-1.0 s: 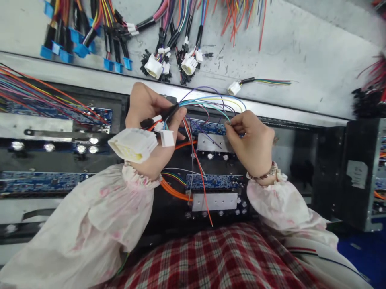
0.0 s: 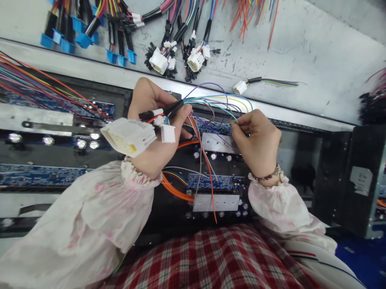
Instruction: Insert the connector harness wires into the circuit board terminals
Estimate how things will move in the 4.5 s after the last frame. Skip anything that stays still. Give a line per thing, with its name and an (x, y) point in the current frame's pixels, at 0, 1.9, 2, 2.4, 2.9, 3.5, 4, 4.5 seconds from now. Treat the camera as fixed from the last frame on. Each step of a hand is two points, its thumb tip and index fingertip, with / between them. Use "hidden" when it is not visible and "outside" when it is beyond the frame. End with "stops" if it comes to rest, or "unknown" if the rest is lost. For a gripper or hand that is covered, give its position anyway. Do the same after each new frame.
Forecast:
wire harness with large white connector: (174, 108) (204, 111) (197, 111) (168, 110) (169, 107) (173, 107) (171, 107) (169, 106)
right hand: (238, 127)/(236, 127) (223, 127)/(228, 122) (222, 132)/(227, 127) (208, 122)/(204, 124) (206, 122)/(202, 124) (207, 128)/(206, 127) (255, 133)/(251, 130) (249, 131)/(245, 130)

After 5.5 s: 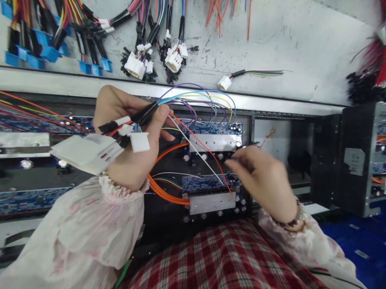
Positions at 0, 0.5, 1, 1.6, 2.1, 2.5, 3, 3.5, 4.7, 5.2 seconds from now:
wire harness with large white connector: (147, 113) (144, 117) (144, 115) (149, 114) (154, 116) (155, 117) (155, 118) (158, 121) (165, 102) (165, 102)
pink wire harness with black connectors: (121, 18) (121, 18) (121, 18) (121, 18) (121, 18) (121, 18) (121, 18) (121, 18) (118, 19) (145, 67)
left hand: (174, 105)/(169, 118) (177, 108)/(170, 118) (175, 110)/(159, 112) (173, 107)/(154, 110) (171, 105)/(147, 112) (169, 106)/(153, 114) unknown
right hand: (227, 160)/(231, 160) (250, 132)/(248, 131) (249, 133)/(248, 133) (231, 125)/(228, 124) (220, 124)/(219, 124) (219, 123)/(219, 124) (221, 122)/(219, 126) (214, 125)/(217, 111) (120, 13)/(123, 18) unknown

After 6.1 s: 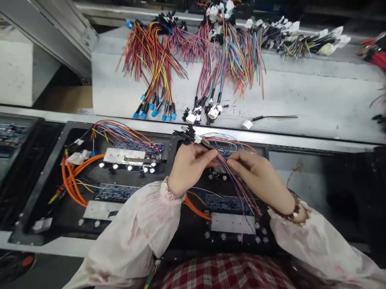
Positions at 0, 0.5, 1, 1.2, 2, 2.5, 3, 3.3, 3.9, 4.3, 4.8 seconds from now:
pink wire harness with black connectors: (208, 145) (206, 148) (196, 143) (193, 143) (191, 141) (192, 141) (191, 140) (191, 139) (192, 140) (190, 141) (188, 140)
left hand: (221, 151)/(217, 158) (220, 153)/(215, 156) (205, 144)/(200, 146) (203, 142)/(191, 141) (203, 141)/(193, 143) (204, 141)/(194, 141) (201, 140)/(189, 140) (203, 141)/(189, 139) (203, 141)/(191, 140) stops
right hand: (228, 160)/(227, 166) (226, 158)/(224, 158) (243, 158)/(241, 159) (230, 153)/(227, 153) (225, 151)/(222, 153) (245, 156)/(241, 154) (239, 173)/(238, 167) (244, 182)/(242, 177) (245, 177)/(244, 182) (240, 164)/(241, 164) (235, 160)/(233, 156)

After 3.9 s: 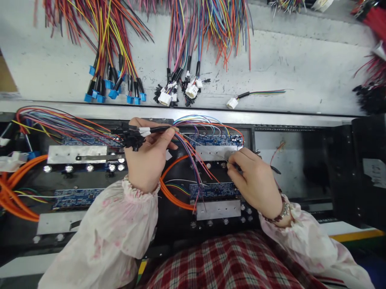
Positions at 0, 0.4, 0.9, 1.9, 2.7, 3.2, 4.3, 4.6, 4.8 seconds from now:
left hand: (178, 129)/(162, 129) (176, 131)/(161, 132) (175, 130)/(164, 133) (174, 125)/(157, 126) (175, 127)/(162, 130) (177, 129)/(167, 130) (170, 128)/(158, 132) (169, 129)/(157, 133) (173, 127)/(158, 131)
right hand: (231, 165)/(230, 171) (223, 154)/(226, 153) (217, 149)/(216, 144) (220, 139)/(217, 139) (214, 140)/(210, 142) (211, 137)/(208, 138) (217, 141)/(214, 141) (217, 141)/(214, 142) (214, 143)/(214, 141)

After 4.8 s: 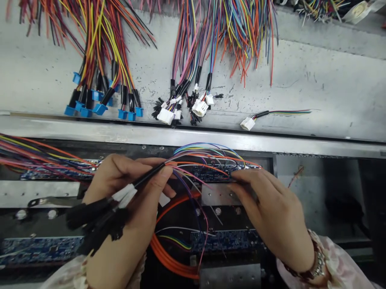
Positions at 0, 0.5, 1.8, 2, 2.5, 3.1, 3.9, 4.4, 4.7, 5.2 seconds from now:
pink wire harness with black connectors: (150, 174) (162, 168) (163, 166) (164, 166) (159, 168) (160, 163) (157, 172) (154, 174) stops
left hand: (175, 168)/(152, 179) (177, 170)/(159, 174) (179, 174)/(159, 179) (178, 174)/(159, 178) (179, 172)/(159, 178) (184, 171)/(159, 174) (182, 167)/(161, 175) (178, 169)/(156, 180) (176, 172)/(152, 182) (176, 171)/(152, 179)
right hand: (230, 186)/(230, 181) (224, 181)/(218, 179) (225, 181)/(218, 181) (226, 181)/(218, 180) (223, 198)/(224, 198) (256, 183)/(253, 181) (250, 184)/(255, 182) (238, 184)/(236, 182) (234, 181)/(233, 181) (234, 180)/(232, 180)

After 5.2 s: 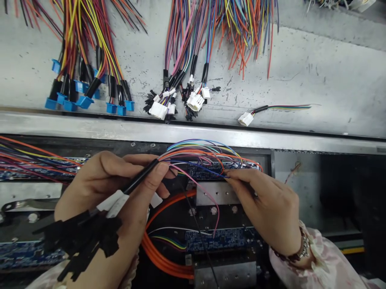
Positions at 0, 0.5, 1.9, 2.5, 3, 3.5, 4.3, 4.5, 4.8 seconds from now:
pink wire harness with black connectors: (142, 174) (147, 173) (153, 173) (153, 180) (152, 176) (153, 175) (165, 170) (139, 182) (139, 182)
left hand: (166, 171)/(138, 182) (170, 167)/(145, 185) (180, 170)/(156, 175) (178, 175)/(150, 180) (176, 172)/(147, 182) (174, 171)/(147, 183) (178, 231)/(167, 202) (94, 195)/(114, 157) (88, 84)/(88, 93)
right hand: (231, 179)/(229, 179) (225, 188)/(225, 185) (255, 173)/(255, 175) (228, 189)/(222, 186) (217, 179)/(214, 178) (216, 178)/(214, 177) (177, 159)/(172, 147) (197, 166)/(188, 128) (254, 156)/(246, 108)

